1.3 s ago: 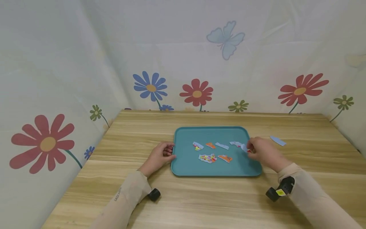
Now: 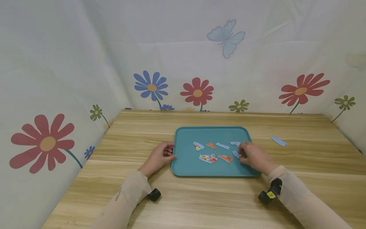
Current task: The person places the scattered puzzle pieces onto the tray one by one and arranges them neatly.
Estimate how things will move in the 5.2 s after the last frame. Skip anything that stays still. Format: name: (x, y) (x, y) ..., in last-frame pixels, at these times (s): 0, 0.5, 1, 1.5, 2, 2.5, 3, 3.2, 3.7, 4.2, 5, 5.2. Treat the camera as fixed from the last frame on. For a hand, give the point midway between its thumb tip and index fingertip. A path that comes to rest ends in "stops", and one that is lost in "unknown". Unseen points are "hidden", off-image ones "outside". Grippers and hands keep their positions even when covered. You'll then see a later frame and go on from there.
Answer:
plain light blue puzzle piece: (279, 141) (279, 141) (279, 140) (278, 139) (277, 138) (277, 139) (277, 139) (277, 139) (277, 140) (278, 140) (274, 134) (268, 134)
right hand: (235, 155) (239, 149) (249, 140) (259, 138) (267, 138) (271, 139) (273, 140) (273, 140) (273, 141) (273, 141) (267, 137) (262, 137)

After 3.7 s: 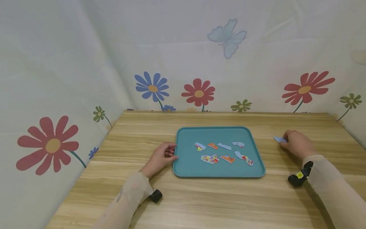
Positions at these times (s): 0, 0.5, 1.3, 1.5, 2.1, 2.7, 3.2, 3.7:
plain light blue puzzle piece: (281, 140) (281, 140) (277, 134) (272, 135) (256, 143) (244, 158) (238, 167) (238, 169)
right hand: (276, 141) (276, 142) (270, 137) (265, 137) (252, 144) (239, 158) (236, 165) (236, 167)

